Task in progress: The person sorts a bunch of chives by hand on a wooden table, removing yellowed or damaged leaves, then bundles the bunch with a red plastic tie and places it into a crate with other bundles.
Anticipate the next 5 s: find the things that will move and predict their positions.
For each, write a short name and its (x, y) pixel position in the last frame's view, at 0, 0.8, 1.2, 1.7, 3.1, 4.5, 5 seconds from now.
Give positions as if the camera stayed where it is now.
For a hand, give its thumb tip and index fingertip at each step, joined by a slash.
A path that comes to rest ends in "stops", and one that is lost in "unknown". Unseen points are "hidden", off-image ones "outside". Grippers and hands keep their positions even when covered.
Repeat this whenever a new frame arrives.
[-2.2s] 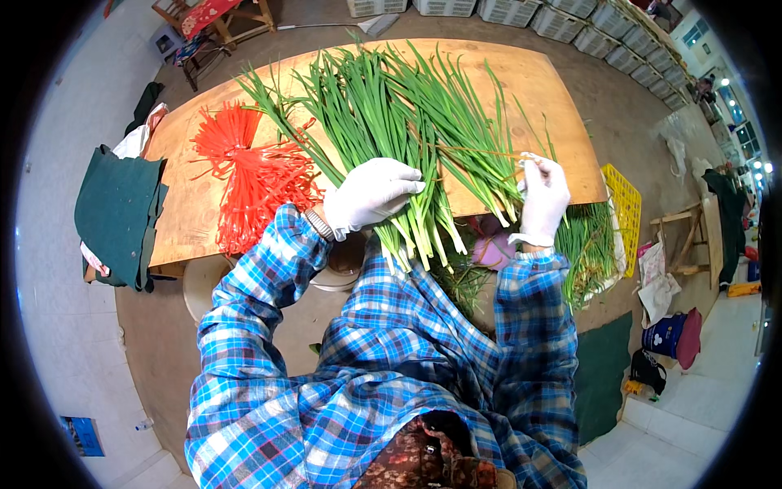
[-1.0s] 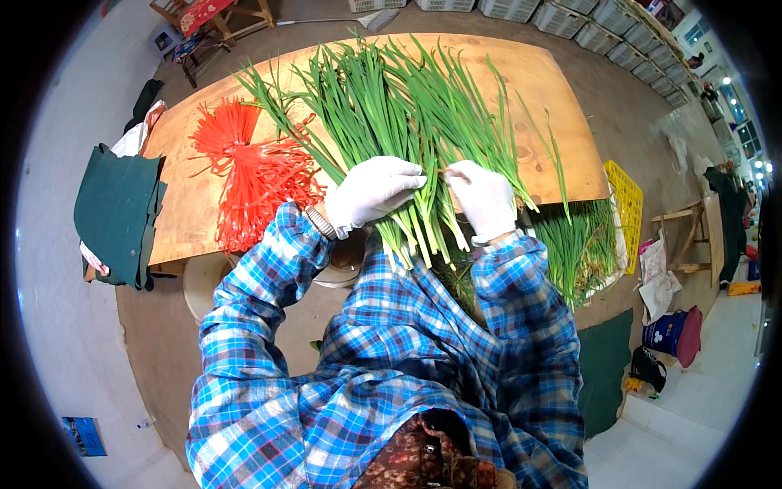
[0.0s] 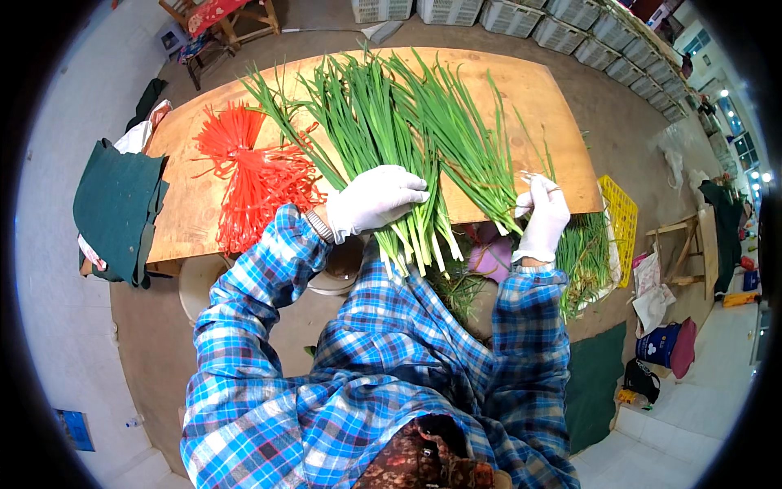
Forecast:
bunch of green chives: (401, 139) (401, 139) (417, 148) (419, 149) (386, 133) stops
withered yellow-brown chive leaves: (472, 170) (508, 197) (506, 205) (534, 235) hidden hidden hidden
left hand: (407, 208)/(425, 197) (463, 184)/(493, 168) (464, 209)/(491, 191) (471, 198)/(479, 194) (401, 175)/(409, 163) stops
right hand: (542, 178)/(538, 178) (544, 209)/(538, 203) (537, 211)/(533, 205) (567, 259)/(560, 249) (468, 204)/(468, 193) (430, 130)/(430, 129) (467, 114)/(461, 114)

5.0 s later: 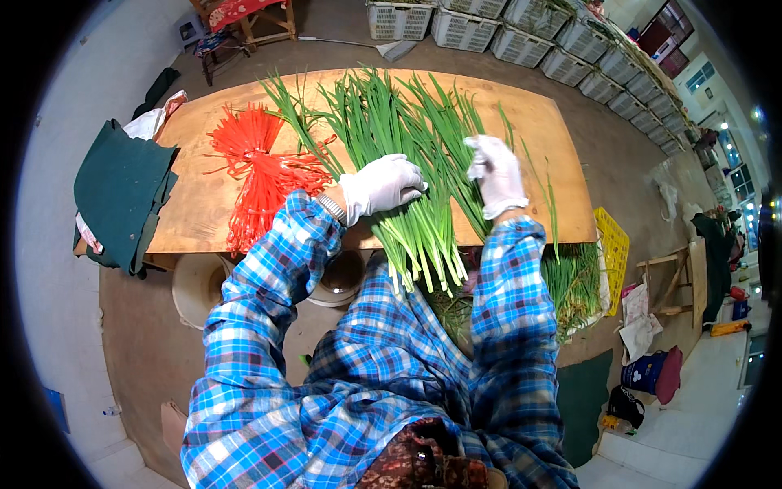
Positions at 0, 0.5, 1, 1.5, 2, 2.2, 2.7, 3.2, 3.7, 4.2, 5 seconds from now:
bunch of green chives: (406, 149) (406, 149) (406, 149) (406, 149) (457, 171) (453, 168) stops
left hand: (416, 195)/(420, 189) (417, 190)/(424, 181) (474, 212)/(495, 199) (493, 216)/(520, 201) (497, 222)/(525, 214) (492, 220)/(505, 216) (489, 217)/(503, 208) (496, 228)/(508, 224) (498, 222)/(511, 220) (499, 224)/(508, 221) (499, 223)/(505, 219)
right hand: (482, 143)/(476, 142) (507, 311)/(504, 289) (525, 262)/(530, 256) (523, 258)/(524, 259) (501, 236)/(500, 233) (517, 242)/(515, 241) (531, 251)/(528, 249) (542, 251)/(542, 246) (529, 272)/(539, 256) (517, 236)/(518, 231) (514, 238)/(515, 230)

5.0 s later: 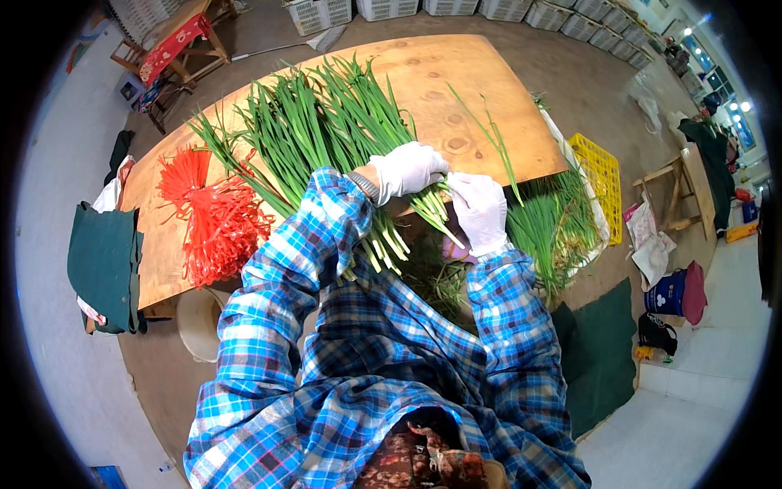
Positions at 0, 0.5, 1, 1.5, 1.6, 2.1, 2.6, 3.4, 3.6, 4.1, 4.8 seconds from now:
left hand: (437, 178)/(445, 172) (435, 180)/(445, 174) (434, 180)/(449, 171) (431, 183)/(462, 153) (430, 180)/(458, 156) (413, 178)/(428, 169) (406, 184)/(433, 170) (400, 186)/(418, 180) (402, 186)/(422, 180) (403, 187)/(430, 173) (404, 178)/(427, 169)
right hand: (453, 190)/(451, 182) (468, 182)/(467, 176) (495, 233)/(493, 230) (465, 194)/(463, 192) (469, 185)/(466, 184) (460, 196)/(456, 180) (473, 186)/(474, 181) (471, 198)/(472, 192) (454, 190)/(453, 182) (457, 180)/(460, 178) (451, 193)/(449, 187)

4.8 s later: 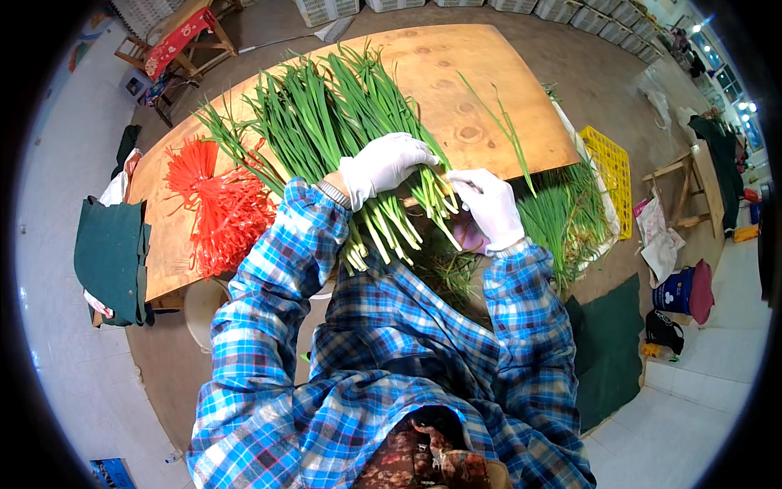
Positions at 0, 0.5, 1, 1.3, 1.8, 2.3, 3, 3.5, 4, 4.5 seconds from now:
thin single chive stalk: (513, 137) (513, 137) (513, 137) (513, 137) (513, 137) (513, 137) (490, 131) (466, 138) stops
left hand: (413, 167)/(436, 159) (406, 171)/(420, 164) (407, 169)/(418, 161) (410, 164)/(419, 155) (416, 164)/(432, 151) (422, 168)/(442, 161) (424, 170)/(444, 158) (423, 171)/(438, 162) stops
right hand: (460, 183)/(458, 177) (451, 179)/(452, 173) (450, 185)/(447, 176) (437, 200)/(433, 183) (438, 191)/(440, 177) (493, 186)/(493, 178) (503, 180)/(503, 167) (483, 177)/(483, 161) (465, 174)/(468, 174) (459, 180)/(460, 177)

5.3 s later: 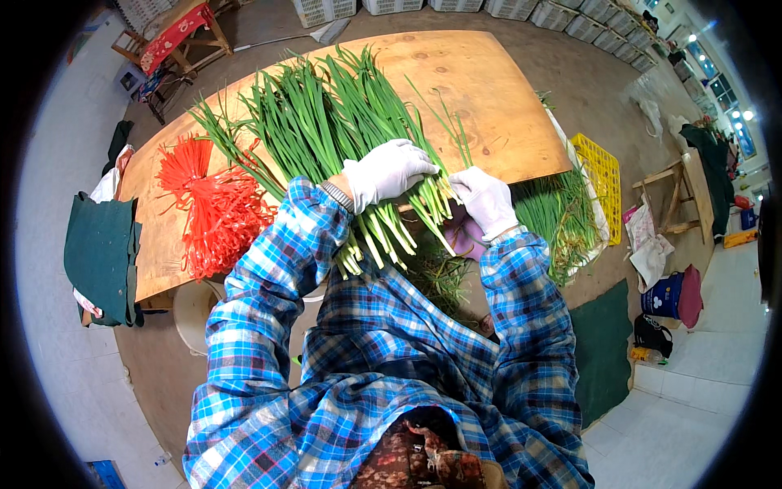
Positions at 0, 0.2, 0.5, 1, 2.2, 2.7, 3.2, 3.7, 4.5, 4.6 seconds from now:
right hand: (455, 185)/(455, 182) (449, 186)/(449, 184) (464, 176)/(467, 174) (454, 184)/(455, 181) (458, 174)/(458, 174) (491, 238)/(496, 240) (463, 233)/(455, 212) (463, 210)/(456, 193) (483, 252)/(487, 250) (481, 259)/(485, 257)

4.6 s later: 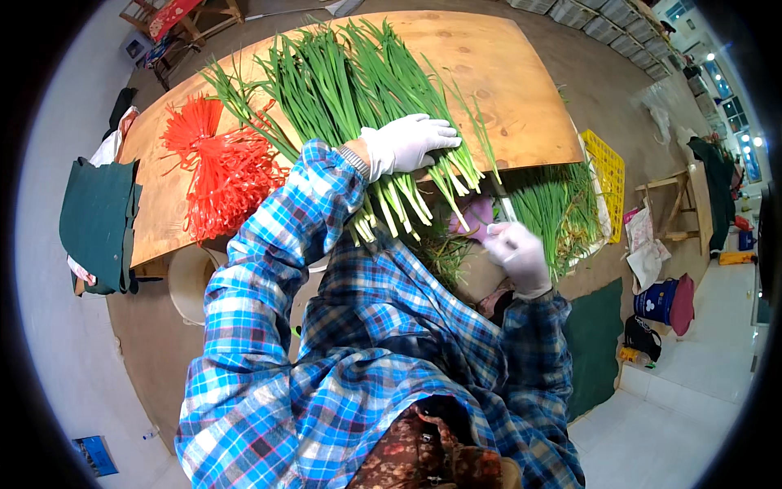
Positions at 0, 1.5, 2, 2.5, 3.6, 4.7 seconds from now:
bunch of green chives: (369, 112) (369, 112) (369, 112) (369, 112) (379, 114) (414, 92)
left hand: (427, 161)/(458, 143) (400, 156)/(424, 139) (320, 183)/(319, 149) (321, 177)/(305, 155) (386, 131)/(393, 141) (421, 106)/(403, 65)
right hand: (491, 238)/(495, 236) (469, 258)/(472, 262) (501, 253)/(501, 252) (492, 152)/(503, 126) (394, 131)/(391, 133) (416, 103)/(423, 73)

